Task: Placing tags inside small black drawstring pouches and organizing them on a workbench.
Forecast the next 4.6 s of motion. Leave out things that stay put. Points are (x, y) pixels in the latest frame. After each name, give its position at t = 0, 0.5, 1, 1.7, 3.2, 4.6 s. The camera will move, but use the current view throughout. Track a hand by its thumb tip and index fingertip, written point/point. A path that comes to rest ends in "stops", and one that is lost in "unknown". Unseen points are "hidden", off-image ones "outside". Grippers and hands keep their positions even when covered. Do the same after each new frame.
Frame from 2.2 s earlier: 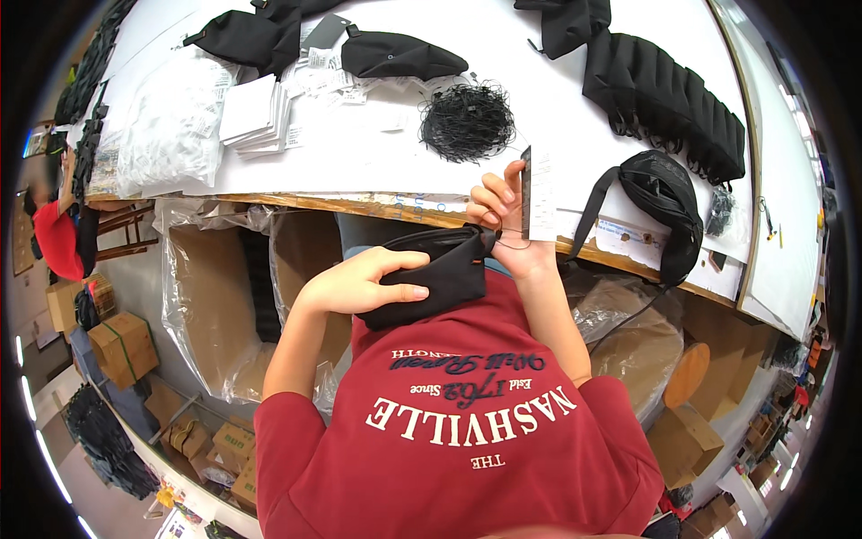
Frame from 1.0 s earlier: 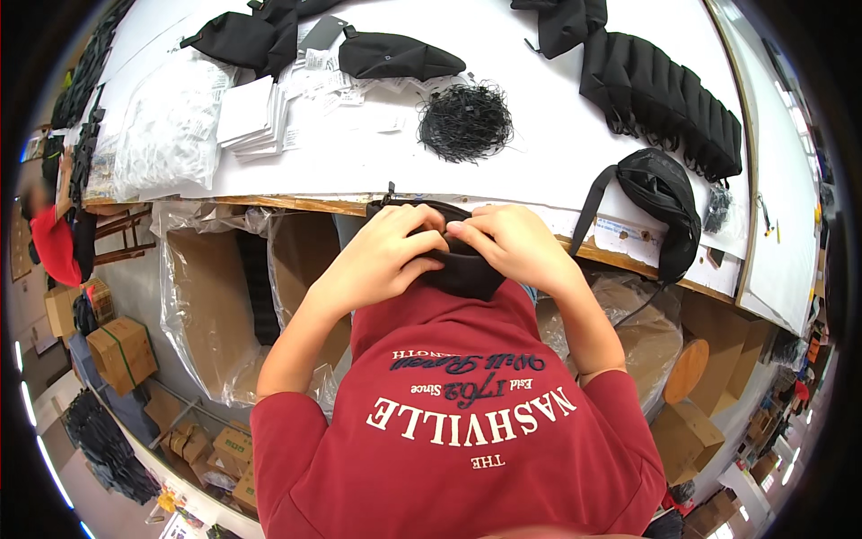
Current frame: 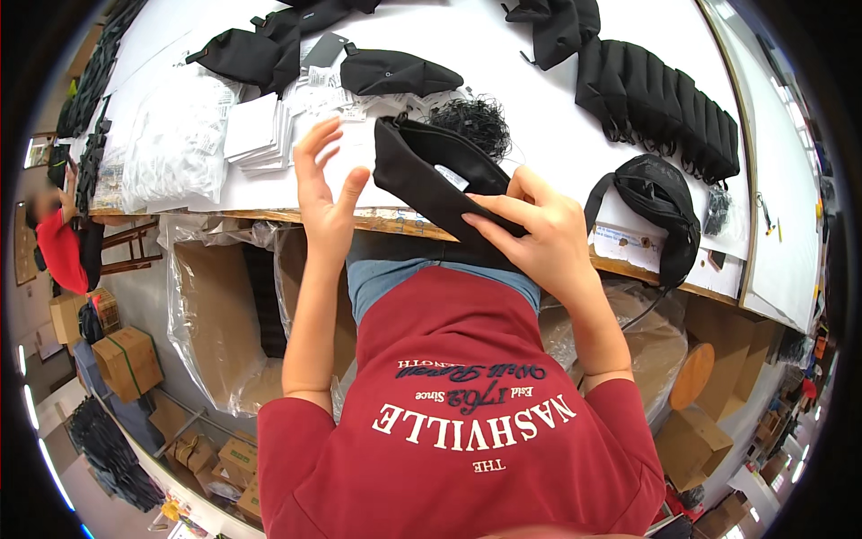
black zippered pouch: (444, 186) (417, 179) (404, 179) (452, 228) (425, 184) (405, 190)
small white desiccant packet: (401, 147) (419, 172) hidden hidden hidden hidden
left hand: (392, 178)/(366, 131) (370, 181)/(404, 155) (360, 163)/(380, 144) (455, 189)/(460, 169) (426, 100)/(439, 99) (397, 105)/(416, 112)
right hand: (479, 219)/(481, 200) (452, 213)/(464, 182) (526, 185)/(512, 200) (512, 169)/(515, 158) (475, 225)/(472, 218) (448, 265)/(441, 258)

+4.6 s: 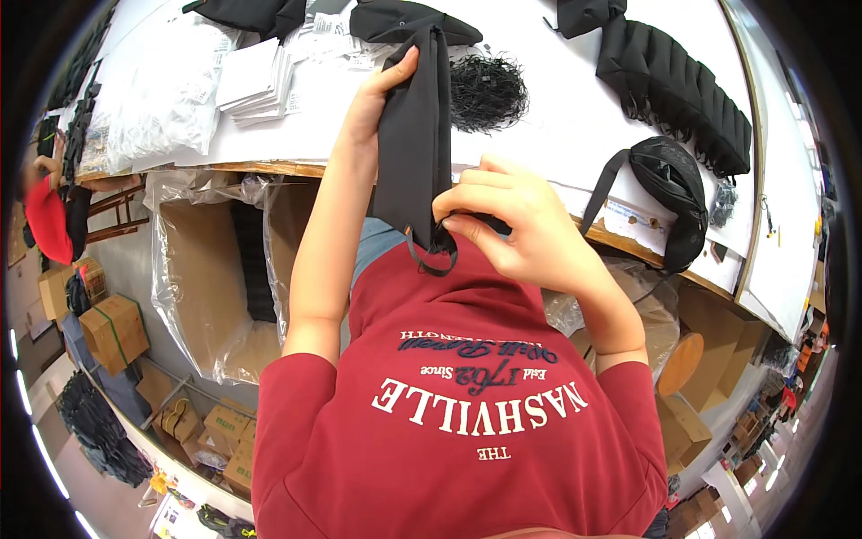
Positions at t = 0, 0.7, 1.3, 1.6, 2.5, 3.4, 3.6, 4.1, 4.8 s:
black zippered pouch: (415, 141) (422, 143) (409, 206) (431, 205) (420, 212) (421, 166) (443, 137) (482, 171) (796, 164)
left hand: (410, 55)/(430, 63) (427, 54)/(433, 53) (405, 228)/(419, 200) (420, 227)/(434, 194) (470, 128)/(476, 133) (376, 78)/(399, 83) (318, 123)/(376, 81) (408, 172)/(408, 144) (387, 140)/(371, 110)
right hand: (458, 224)/(452, 216) (462, 211)/(462, 204) (456, 180)/(458, 174) (497, 124)/(504, 112) (483, 160)/(489, 152) (501, 208)/(480, 182) (539, 167)/(548, 147) (529, 192)/(526, 160) (785, 185)/(801, 186)

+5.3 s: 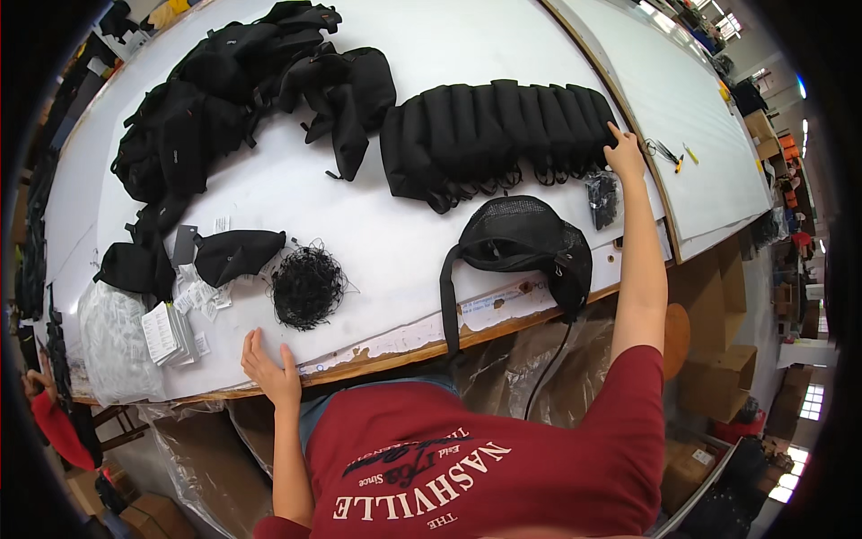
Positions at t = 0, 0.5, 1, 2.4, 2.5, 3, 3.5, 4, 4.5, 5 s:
black zippered pouch: (237, 255) (237, 255) (237, 255) (237, 255) (237, 255) (237, 255) (237, 255) (237, 255) (245, 239) (222, 290)
black hang tag: hidden hidden hidden (294, 351) (294, 358) (296, 375) (294, 379) (315, 401) (315, 375) (306, 340)
thin black tag string: hidden hidden (409, 259) (333, 297) (333, 308) (297, 354) (289, 351) (308, 370) (330, 354) (314, 328)
left hand: (282, 347)/(256, 330) (287, 341)/(265, 326) (243, 344)/(229, 333) (293, 361)/(284, 352) (289, 359)/(272, 343) (301, 374)/(290, 349) (299, 375)/(286, 350) (302, 373)/(304, 369) (200, 222)/(189, 230) (244, 313)/(236, 295)
right hand: (610, 148)/(611, 122) (381, 272)/(387, 262) (438, 261)/(443, 254) (339, 285)/(333, 258) (341, 298)/(333, 271) (305, 359)/(290, 338) (297, 356)/(284, 344) (309, 370)/(314, 368) (331, 350)/(333, 355) (319, 331)/(317, 331)

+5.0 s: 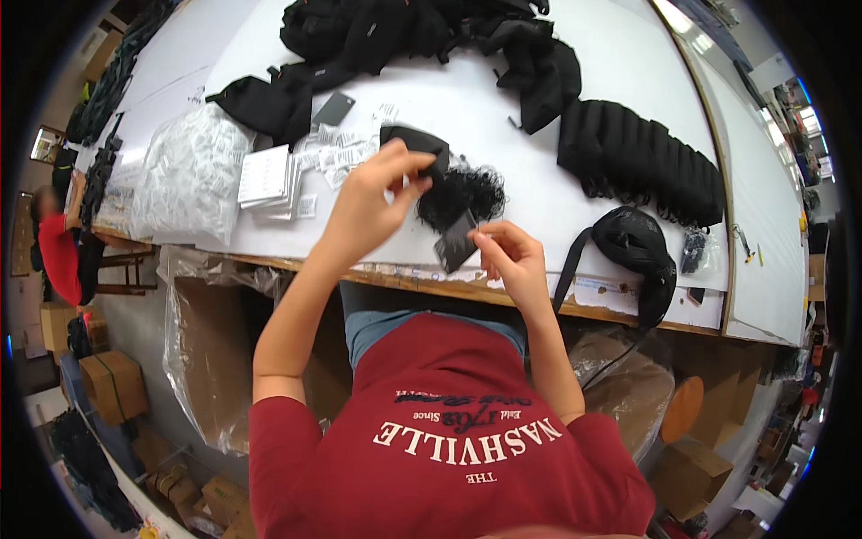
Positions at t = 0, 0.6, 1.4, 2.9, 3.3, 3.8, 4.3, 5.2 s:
black zippered pouch: (418, 151) (410, 212) (407, 217) (431, 263) (442, 259) (435, 269) (422, 279) (402, 256)
thin black tag string: (473, 233) (431, 267) (444, 263) hidden hidden hidden hidden hidden
left hand: (421, 185)/(426, 164) (418, 261)/(422, 256) (431, 269)/(430, 265) (400, 249)/(417, 227) (403, 274)/(412, 270) (415, 283)/(428, 269) (407, 312)/(412, 294) (406, 289)/(403, 261)
right hand: (478, 238)/(472, 238) (435, 271)/(432, 261) (459, 259)/(456, 256) (445, 247)/(453, 251) (466, 246)/(471, 239) (455, 270)/(463, 264) (438, 267)/(444, 259) (427, 312)/(431, 260)

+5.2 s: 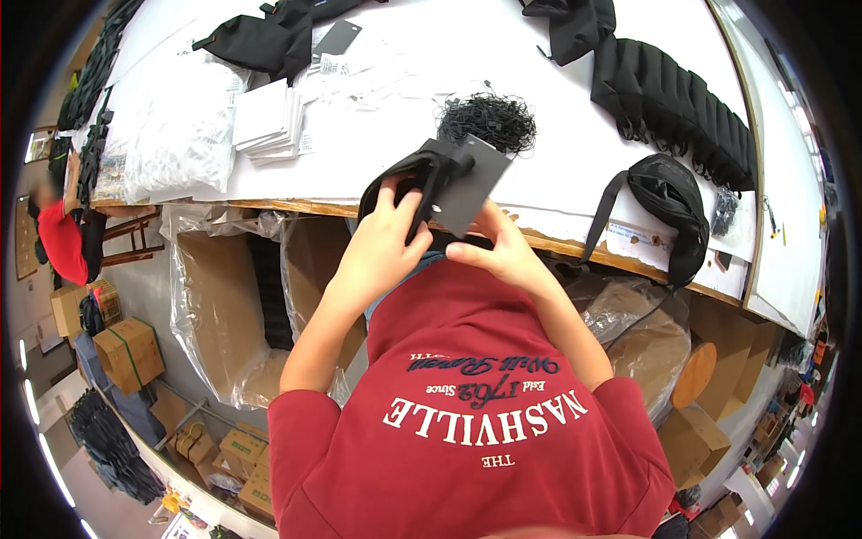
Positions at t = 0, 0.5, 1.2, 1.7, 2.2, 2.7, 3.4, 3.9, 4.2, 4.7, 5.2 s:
black zippered pouch: (420, 189) (430, 235) (453, 242) (453, 236) (454, 226) (465, 156) (426, 147) (479, 218) (475, 230) (469, 240) (471, 232)
black hang tag: (467, 185) (589, 157) (546, 171) hidden hidden hidden hidden hidden hidden hidden hidden
small white desiccant packet: hidden hidden hidden hidden (371, 85) (472, 151) hidden hidden hidden hidden hidden
left hand: (424, 226)/(420, 195) (416, 261)/(407, 242) (432, 267)/(427, 245) (444, 258)/(449, 245) (373, 84)/(371, 73) (408, 153)/(394, 119) (419, 139)/(412, 121) (487, 210)/(481, 178) (478, 221)/(480, 187) (471, 231)/(478, 203) (484, 152)/(495, 153)
right hand: (448, 252)/(452, 194) (609, 164)/(601, 162) (565, 161)/(559, 175) (471, 259)/(477, 242) (490, 255)/(493, 242) (498, 200)/(498, 181) (523, 200)/(515, 186) (532, 164)/(545, 144) (521, 175)/(532, 164) (516, 185)/(524, 176) (507, 160)/(513, 149)

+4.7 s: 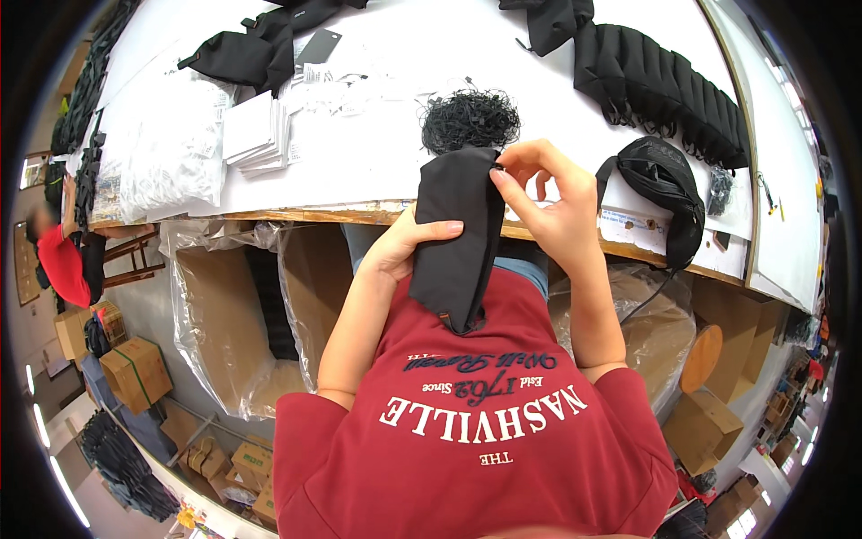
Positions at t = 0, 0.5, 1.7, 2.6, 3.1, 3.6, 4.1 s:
black zippered pouch: (458, 236) (458, 237) (434, 170) (436, 203) (532, 206) (779, 148) (738, 136)
left hand: (459, 228)/(466, 199) (465, 147)/(478, 147) (352, 142)/(347, 96) (405, 234)/(398, 204) (403, 273)/(399, 201) (411, 195)/(406, 176) (417, 194)/(415, 185)
right hand: (499, 177)/(507, 167) (488, 152)/(494, 141) (515, 176)/(513, 153) (523, 219)/(529, 184) (532, 246)/(519, 211) (778, 175)/(783, 174) (726, 149)/(730, 141)

